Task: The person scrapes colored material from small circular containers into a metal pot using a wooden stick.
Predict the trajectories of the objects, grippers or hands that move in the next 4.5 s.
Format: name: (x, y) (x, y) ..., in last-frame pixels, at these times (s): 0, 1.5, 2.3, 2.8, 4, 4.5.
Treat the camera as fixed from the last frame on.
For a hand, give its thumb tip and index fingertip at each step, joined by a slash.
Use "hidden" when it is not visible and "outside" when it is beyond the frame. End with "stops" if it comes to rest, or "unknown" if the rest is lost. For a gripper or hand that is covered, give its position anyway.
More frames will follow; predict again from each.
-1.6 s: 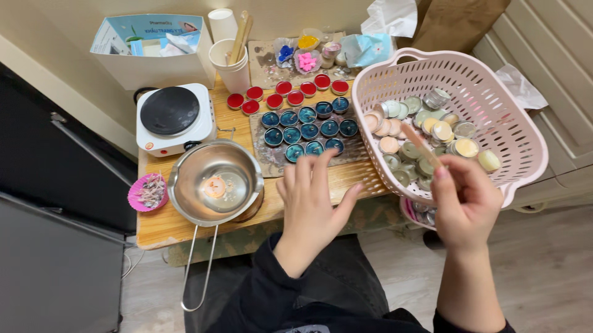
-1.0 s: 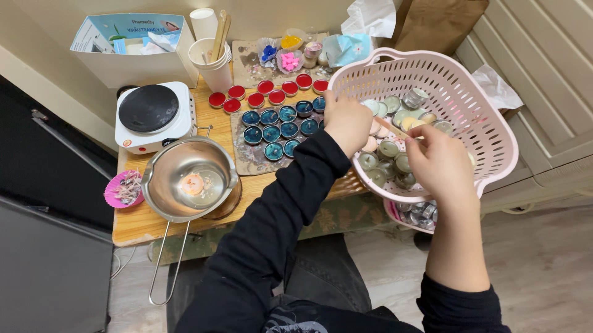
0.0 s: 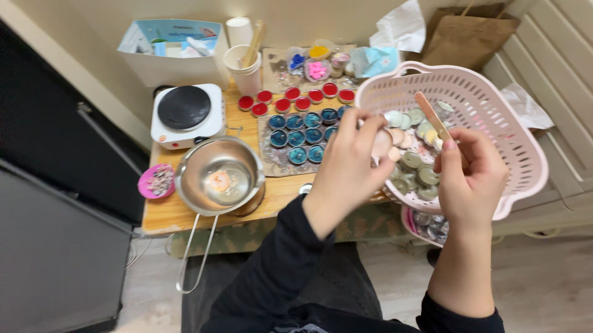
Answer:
wooden stick: (434, 118) (230, 181) (231, 186) (228, 183) stops
small round tin of peach wax: (381, 143) (211, 177) (219, 179) stops
left hand: (388, 156)/(383, 123) (231, 184)/(222, 169) (228, 184)/(228, 174) (226, 185)/(225, 172) (227, 185)/(226, 173) (228, 190)/(229, 175)
right hand: (446, 142)/(444, 138) (244, 188)/(247, 178) (242, 192)/(244, 188) (239, 188)/(242, 186) (236, 187)/(240, 186) (242, 188)/(237, 181)

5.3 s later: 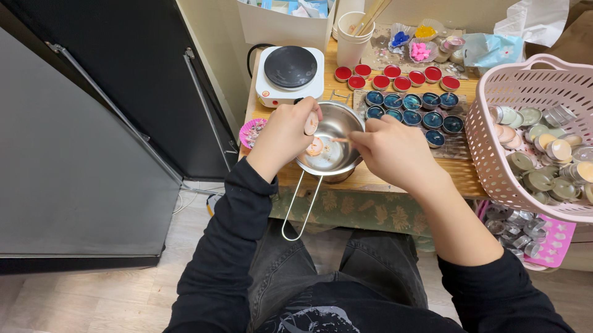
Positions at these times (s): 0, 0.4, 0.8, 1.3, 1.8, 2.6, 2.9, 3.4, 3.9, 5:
wooden stick: (344, 140) (343, 130) (341, 129) (341, 133) (339, 132) (338, 129) (338, 128) (353, 125) (342, 135) (338, 133)
left hand: (311, 130)/(317, 114) (323, 133)/(323, 118) (330, 135)/(328, 119) (326, 139)/(329, 123) (326, 140)/(328, 125) (328, 137)/(328, 121) (326, 138)/(325, 123) (323, 139)/(318, 111) (325, 147)/(324, 124) (327, 137)/(324, 118)
right hand: (359, 144)/(352, 136) (361, 133)/(362, 130) (353, 134)/(355, 131) (353, 137)/(356, 138) (348, 137)/(349, 136) (351, 130)/(347, 130) (352, 131)/(348, 129) (364, 126)/(366, 123) (352, 136)/(353, 132) (352, 136)/(351, 140)

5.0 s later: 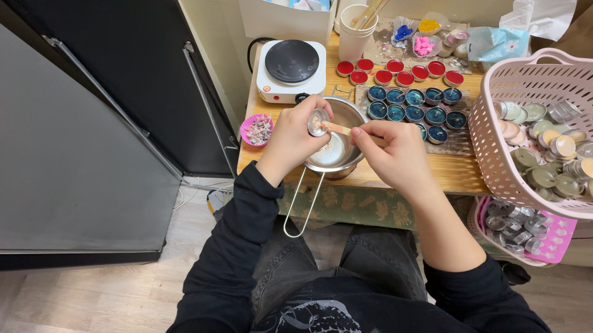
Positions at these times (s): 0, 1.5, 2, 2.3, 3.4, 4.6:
wooden stick: (341, 130) (336, 126) (333, 125) (344, 121) (329, 130) (377, 126)
small round tin of peach wax: (318, 122) (318, 121) (320, 122) (309, 119) (318, 120) (343, 198)
left hand: (329, 133)/(326, 114) (326, 131)/(323, 113) (327, 133)/(326, 114) (322, 131)/(316, 112) (325, 131)/(316, 116) (365, 221)/(346, 173)
right hand: (355, 133)/(354, 136) (353, 129)/(347, 139) (352, 127)/(346, 139) (363, 123)/(356, 136) (339, 140)/(334, 131) (397, 141)/(390, 149)

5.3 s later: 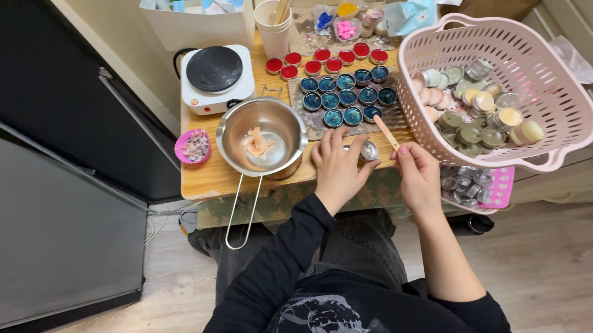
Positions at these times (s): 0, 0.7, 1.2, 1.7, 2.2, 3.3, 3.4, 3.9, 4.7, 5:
wooden stick: (386, 132) (390, 142) (471, 138) (553, 103) (535, 99) (436, 77) (414, 79) (301, 111) (286, 115) (280, 133)
small round tin of peach wax: hidden hidden hidden hidden hidden (411, 81) (384, 89) (262, 129) (249, 140) (250, 143)
left hand: (378, 164)/(365, 138) (373, 165)/(356, 143) (417, 126)/(403, 101) (429, 108)/(441, 86) (425, 113)/(441, 85) (424, 97)/(404, 61) (394, 108)/(374, 71) (255, 142)/(260, 111) (263, 148)/(248, 124) (267, 155)/(251, 127)
right hand: (401, 148)/(394, 159) (406, 156)/(398, 167) (487, 161)/(472, 169) (567, 132)/(548, 139) (552, 117)/(540, 125) (444, 103)/(428, 108) (425, 109)/(407, 109) (317, 131)/(304, 143) (293, 137)/(282, 144) (298, 141)/(302, 158)

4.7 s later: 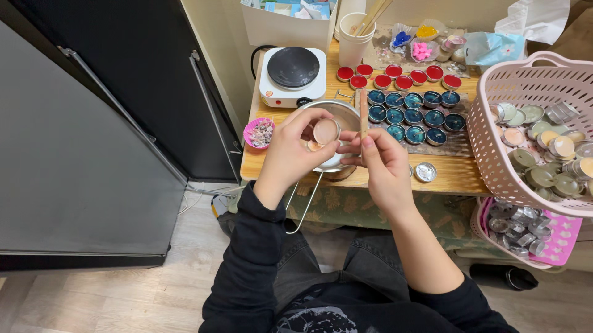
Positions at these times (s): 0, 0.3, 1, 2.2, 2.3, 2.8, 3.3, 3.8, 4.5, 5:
wooden stick: (364, 115) (350, 131) (345, 143) (345, 141) (344, 141) (341, 138) (342, 129) (341, 130) stops
left hand: (336, 142)/(327, 117) (338, 149)/(329, 121) (340, 142)/(339, 127) (340, 142)/(339, 132) (338, 143)/(338, 131) (337, 141)/(336, 131) (324, 134)/(330, 120) (328, 125)/(330, 110) stops
right hand: (367, 137)/(353, 142) (367, 142)/(365, 160) (356, 151)/(359, 147) (350, 144)/(354, 147) (350, 144)/(355, 148) (346, 142)/(351, 144) (354, 135)/(355, 134) (356, 134)/(353, 136) (350, 134)/(348, 139) (351, 132)/(348, 137)

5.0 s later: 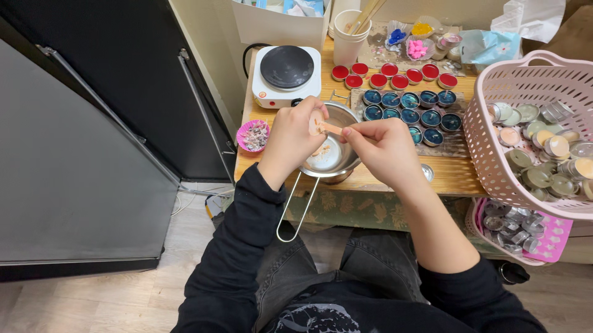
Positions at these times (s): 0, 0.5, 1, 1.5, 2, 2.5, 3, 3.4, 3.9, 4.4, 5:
wooden stick: (333, 129) (331, 132) (331, 129) (333, 134) (352, 122) (344, 132) (344, 137) (347, 133) (345, 137) (354, 132) (342, 125)
small round tin of peach wax: (315, 122) (316, 125) (317, 123) (315, 133) (307, 127) (310, 133) (313, 137) (315, 137) (317, 141) (311, 140) (301, 126)
left hand: (324, 128)/(323, 114) (322, 133)/(321, 119) (324, 133)/(323, 117) (319, 149)/(323, 130) (316, 147)/(319, 125) (329, 146)/(331, 121) (325, 150)/(329, 127) (335, 145)/(333, 125) (329, 145)/(332, 130) (322, 150)/(326, 127) (328, 135)/(325, 120)
right hand: (346, 133)/(344, 137) (344, 135)/(343, 137) (342, 132)/(341, 132) (343, 136)/(342, 134) (364, 128)/(363, 125) (356, 134)/(356, 132) (356, 139)/(354, 135) (357, 136)/(357, 136) (356, 138)/(357, 136) (366, 135)/(370, 136) (353, 140)/(348, 123)

